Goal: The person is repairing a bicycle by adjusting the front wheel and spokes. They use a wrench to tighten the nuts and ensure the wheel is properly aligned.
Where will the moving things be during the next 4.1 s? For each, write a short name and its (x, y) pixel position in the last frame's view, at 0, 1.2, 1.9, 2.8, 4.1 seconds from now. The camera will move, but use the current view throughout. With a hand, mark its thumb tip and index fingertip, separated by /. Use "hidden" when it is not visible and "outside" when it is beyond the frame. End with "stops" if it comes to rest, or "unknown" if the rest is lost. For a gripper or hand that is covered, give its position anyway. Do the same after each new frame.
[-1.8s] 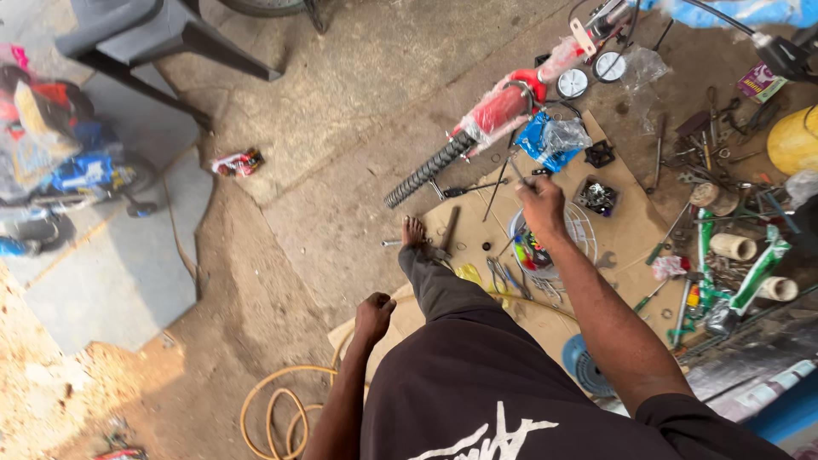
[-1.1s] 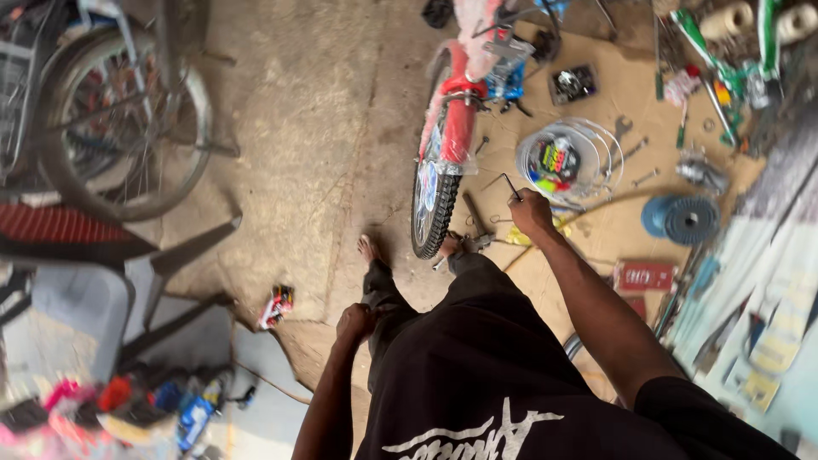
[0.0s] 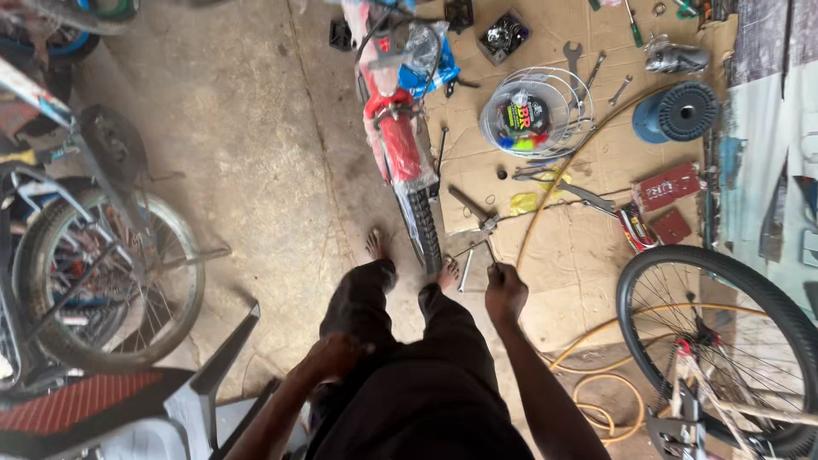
red bicycle with butterfly wheel decoration: (390, 112) (391, 104) (390, 90) (437, 83) (437, 83)
silver ring wrench: (465, 270) (465, 270) (465, 270) (465, 270) (589, 259)
left hand: (363, 346)/(352, 350) (378, 133)/(399, 137) (381, 142)/(397, 143) (384, 213)/(377, 216) (517, 202)/(505, 192)
right hand: (491, 266)/(496, 265) (414, 122)/(398, 129) (411, 121)/(400, 133) (499, 257)/(497, 257) (584, 256)/(592, 239)

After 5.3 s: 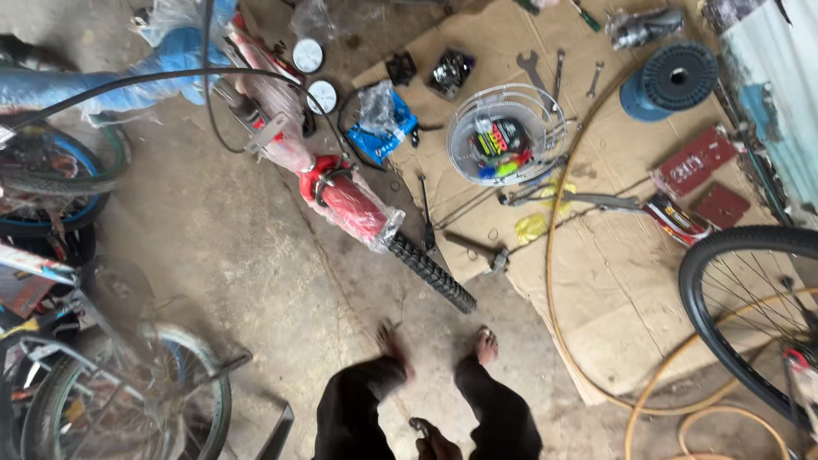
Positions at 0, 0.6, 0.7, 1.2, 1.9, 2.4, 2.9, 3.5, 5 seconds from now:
red bicycle with butterfly wheel decoration: (326, 181) (365, 196) (373, 211) (371, 234) (380, 228) (370, 243) (370, 243) (371, 239) (367, 247)
silver ring wrench: (422, 429) (379, 274) (379, 267) (385, 258) (398, 321) (399, 294) (388, 277) (387, 275) (399, 282)
right hand: (426, 416)/(424, 405) (380, 278)/(380, 272) (380, 274)/(380, 268) (384, 262)/(385, 258) (409, 299)/(399, 293) (390, 283)/(392, 278) (388, 285)/(392, 282) (387, 280)/(391, 278) (404, 289)/(405, 291)

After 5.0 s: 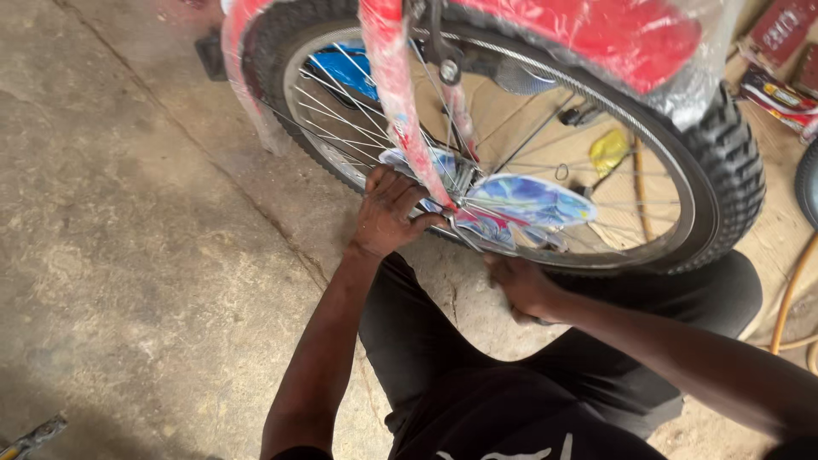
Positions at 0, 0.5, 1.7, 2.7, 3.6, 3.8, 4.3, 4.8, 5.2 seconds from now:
red bicycle with butterfly wheel decoration: (467, 109) (438, 113) (475, 110) stops
silver ring wrench: (476, 247) (456, 214) (572, 288) (468, 248) (479, 306) stops
small silver axle nut: hidden hidden (440, 196) (428, 198) (431, 199) (432, 200) (433, 206) (434, 212) hidden
left hand: (443, 218)/(423, 192) (433, 213)/(413, 184) (445, 203)/(436, 184) (437, 190)/(426, 195) (373, 180)/(424, 178) (376, 181)/(424, 179) (382, 182)/(428, 185) (390, 182)/(432, 183) (394, 177)/(430, 181)
right hand: (489, 257)/(486, 265) (442, 194)/(444, 191) (530, 270)/(530, 255) (467, 247)/(465, 232) (432, 226)/(418, 210) (443, 237)/(426, 232) (438, 241)/(423, 234) (448, 243)/(434, 228) (447, 240)/(435, 233)

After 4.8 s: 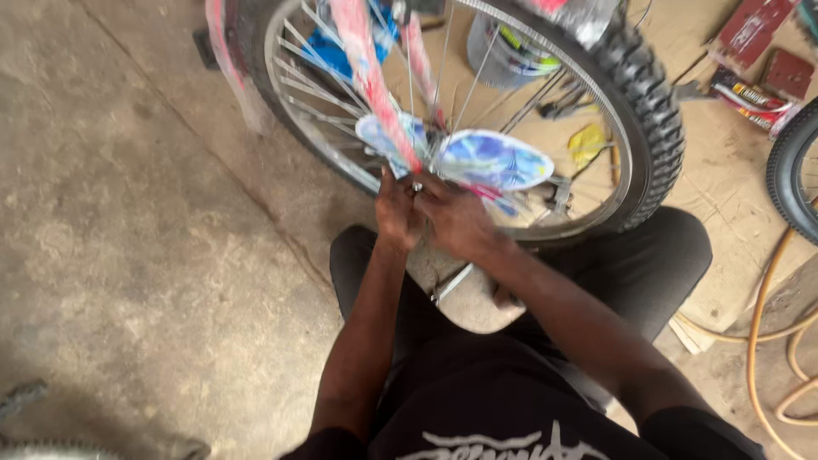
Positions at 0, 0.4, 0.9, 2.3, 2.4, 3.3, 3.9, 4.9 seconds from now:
red bicycle with butterfly wheel decoration: (435, 83) (435, 83) (435, 83) (435, 83) (435, 83) (435, 83) (435, 83) (458, 89)
left hand: (382, 165)/(423, 168) (387, 160)/(421, 166) (389, 167)/(420, 171) (397, 160)/(400, 165) (400, 160)/(403, 164) (402, 157)/(402, 156) (412, 159)/(398, 164) (437, 163)/(418, 158)
right hand: (433, 221)/(419, 205) (432, 218)/(420, 211) (426, 219)/(420, 206) (434, 173)/(425, 173) (427, 175)/(421, 177) (419, 176)/(414, 181) (425, 182)/(418, 180) (435, 181)/(424, 181)

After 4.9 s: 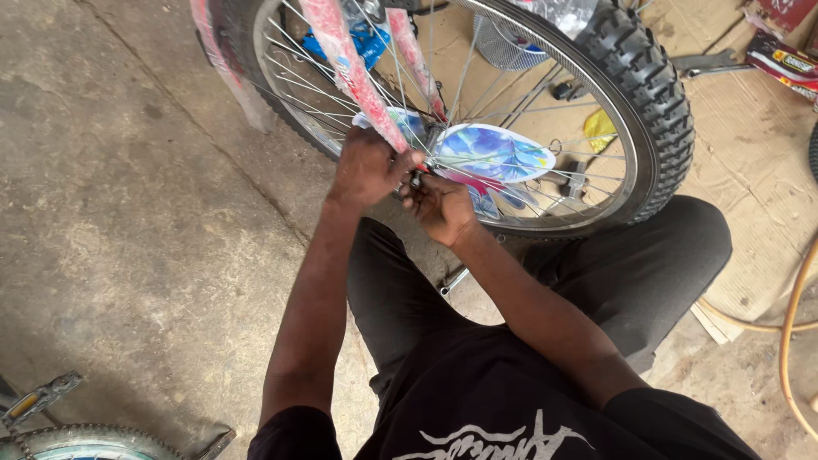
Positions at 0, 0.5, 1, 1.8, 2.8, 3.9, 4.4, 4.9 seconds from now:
red bicycle with butterfly wheel decoration: (424, 83) (427, 82) (429, 78) (425, 81) (420, 67) (409, 49) (408, 59) (432, 51)
black metal basket stay: (532, 96) (532, 96) (532, 96) hidden hidden hidden hidden (814, 18)
left hand: (423, 157)/(406, 153) (427, 153)/(402, 166) (429, 163)/(412, 161) (402, 139)/(387, 151) (382, 123)/(377, 115) (375, 115)/(360, 112) (371, 121)/(353, 113) (605, 185)/(587, 140)
right hand: (428, 175)/(417, 176) (411, 176)/(414, 175) (420, 177)/(421, 177) (429, 167)/(417, 170) (675, 177)/(674, 176) (596, 102)/(590, 105) (795, 140)/(780, 148) (774, 56)/(758, 67)

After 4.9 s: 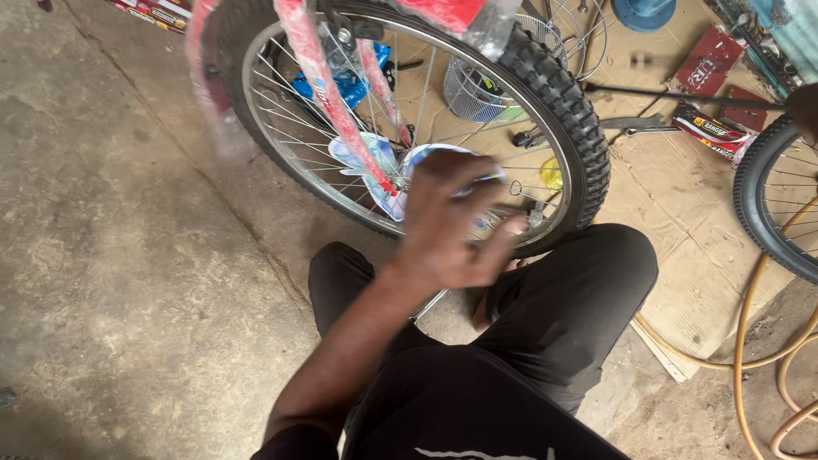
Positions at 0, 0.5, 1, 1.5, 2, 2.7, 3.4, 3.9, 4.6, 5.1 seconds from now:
black metal basket stay: (684, 97) (719, 52) (702, 108) (592, 114) (548, 99) (471, 93) (461, 88) (448, 87) (456, 100) (447, 126)
left hand: (515, 216)/(496, 178) (581, 208)/(570, 156) (648, 180)/(654, 139) (492, 174)/(490, 166) (340, 194)/(341, 197) (364, 171)/(371, 178) (374, 169)/(382, 179) (381, 179)/(385, 181) (397, 197)/(401, 193) (410, 202)/(399, 184)
right hand: (654, 124)/(644, 131) (714, 167)/(706, 165) (679, 159)/(669, 147) (539, 140)/(548, 125) (506, 116)/(482, 106) (440, 102)/(418, 99) (430, 90)/(415, 88) (407, 100)/(407, 91) (416, 242)/(404, 231) (396, 211)/(385, 206)

